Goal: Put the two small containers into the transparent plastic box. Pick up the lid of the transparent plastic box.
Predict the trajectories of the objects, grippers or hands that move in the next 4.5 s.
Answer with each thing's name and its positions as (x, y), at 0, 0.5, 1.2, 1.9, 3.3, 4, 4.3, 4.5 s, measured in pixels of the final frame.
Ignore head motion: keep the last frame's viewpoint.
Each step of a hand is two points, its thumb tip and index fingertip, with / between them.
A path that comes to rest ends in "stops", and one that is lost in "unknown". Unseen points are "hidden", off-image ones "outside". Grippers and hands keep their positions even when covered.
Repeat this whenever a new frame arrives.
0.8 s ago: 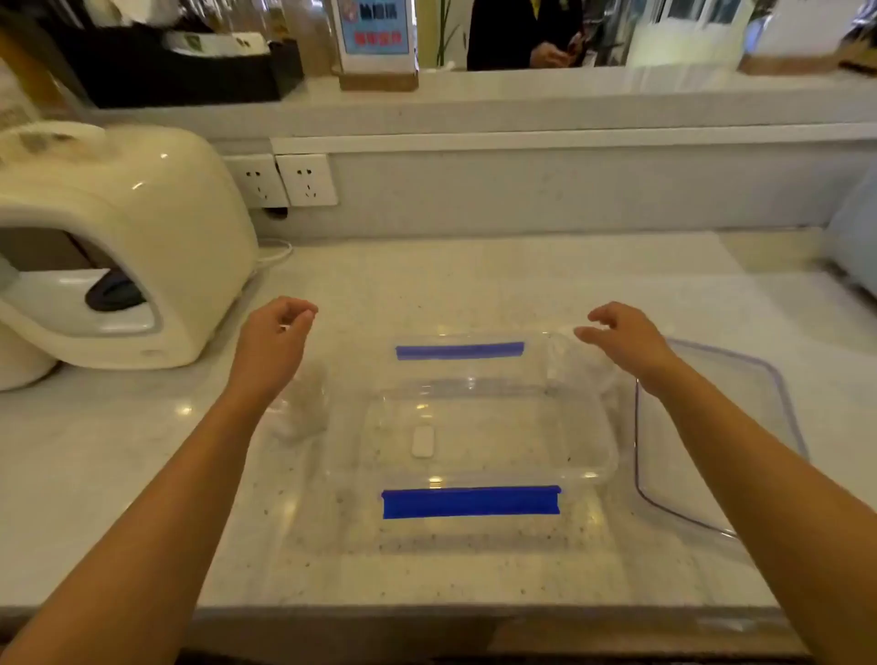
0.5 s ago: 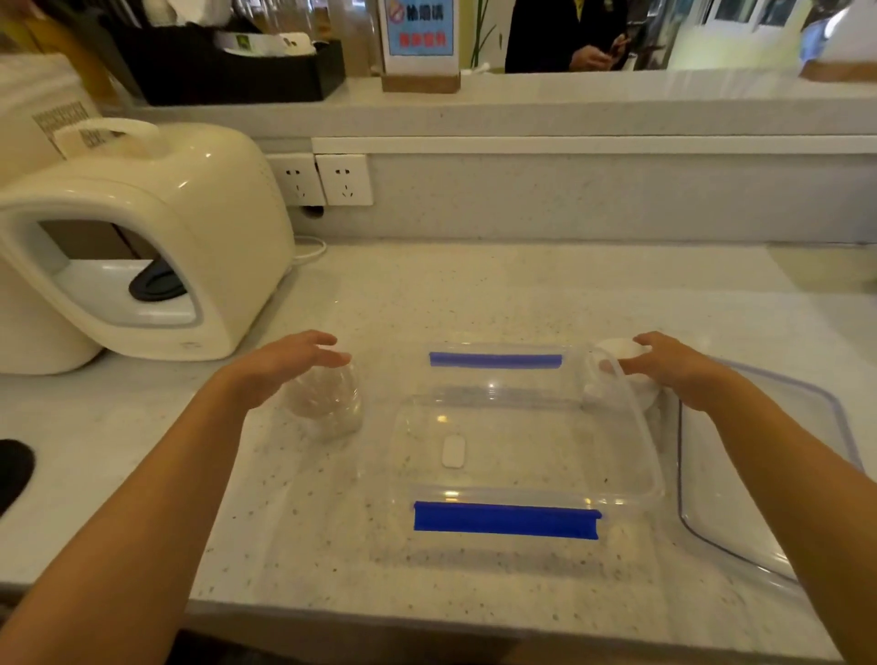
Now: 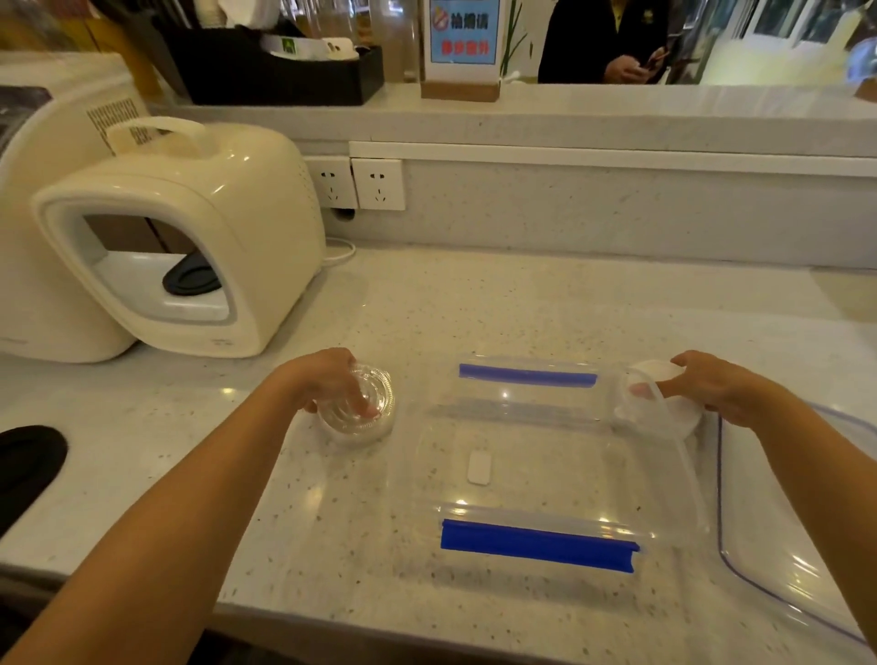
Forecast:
small clear round container: (355, 403) (348, 395) (370, 330) (457, 455) (466, 452) stops
small white round container: (659, 399) (662, 397) (692, 341) (584, 471) (576, 459) stops
clear blue-rimmed box lid: (815, 521) (815, 521) (815, 521) (815, 521) (815, 521) (815, 521) (815, 521) (826, 506)
left hand: (371, 415)/(362, 391) (357, 378)/(348, 367) (366, 331)/(384, 287) (473, 423)/(485, 405) (487, 468)/(496, 422) (634, 466)/(638, 405) outside/(829, 461) (775, 541)/(702, 460)
right hand: (627, 392)/(652, 380) (652, 377)/(670, 369) (716, 308)/(684, 274) (562, 428)/(539, 396) (557, 474)/(550, 414) (634, 432)/(626, 376) (863, 474)/(865, 447) (873, 579)/outside

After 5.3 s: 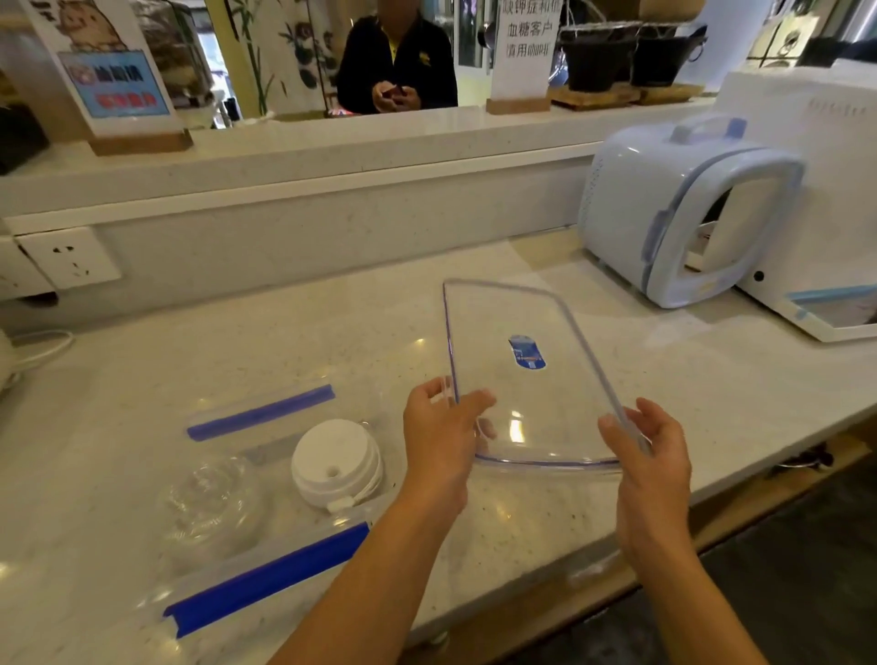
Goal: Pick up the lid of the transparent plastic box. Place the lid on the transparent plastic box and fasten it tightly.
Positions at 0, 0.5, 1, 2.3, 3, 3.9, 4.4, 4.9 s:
clear blue-rimmed box lid: (532, 370) (445, 308) (310, 394) (268, 463) (285, 457) (275, 460) stops
left hand: (491, 388)/(463, 375) (348, 355)/(356, 347) (115, 427)/(139, 415) (199, 475)/(146, 420) (210, 480)/(167, 426) (207, 521)/(196, 490) (227, 633)/(227, 545) (273, 566)/(289, 482)
right hand: (604, 412)/(628, 390) (544, 357)/(602, 303) (436, 344)/(442, 319) (323, 420)/(348, 360) (330, 341)/(343, 352) (248, 390)/(268, 387) stops

